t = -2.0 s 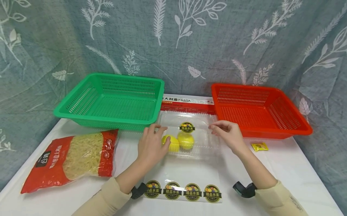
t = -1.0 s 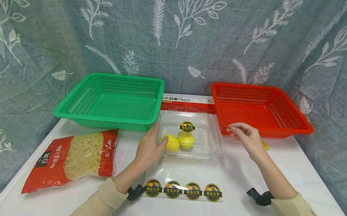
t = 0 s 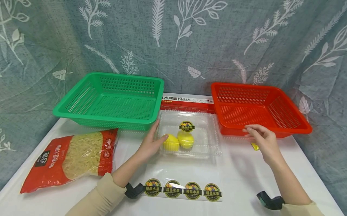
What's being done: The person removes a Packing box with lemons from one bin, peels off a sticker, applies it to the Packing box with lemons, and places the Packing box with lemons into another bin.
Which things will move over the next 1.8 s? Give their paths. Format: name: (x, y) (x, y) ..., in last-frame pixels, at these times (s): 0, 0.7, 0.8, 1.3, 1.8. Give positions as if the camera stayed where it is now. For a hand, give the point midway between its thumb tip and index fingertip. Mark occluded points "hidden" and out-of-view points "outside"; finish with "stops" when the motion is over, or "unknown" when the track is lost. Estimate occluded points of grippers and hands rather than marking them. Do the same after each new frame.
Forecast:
right hand: (236, 127) (248, 130) (249, 130) (255, 131) (260, 131)

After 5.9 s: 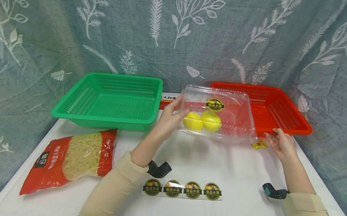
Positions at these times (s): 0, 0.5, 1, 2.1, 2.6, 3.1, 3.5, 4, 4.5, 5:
clear plastic box with lemons: (217, 113) (229, 104) (241, 102) (253, 103) (251, 107) (248, 110) stops
left hand: (178, 101) (191, 95) (204, 94) (217, 97) (219, 101) (221, 102) (224, 103) (226, 109) (227, 113) (227, 114)

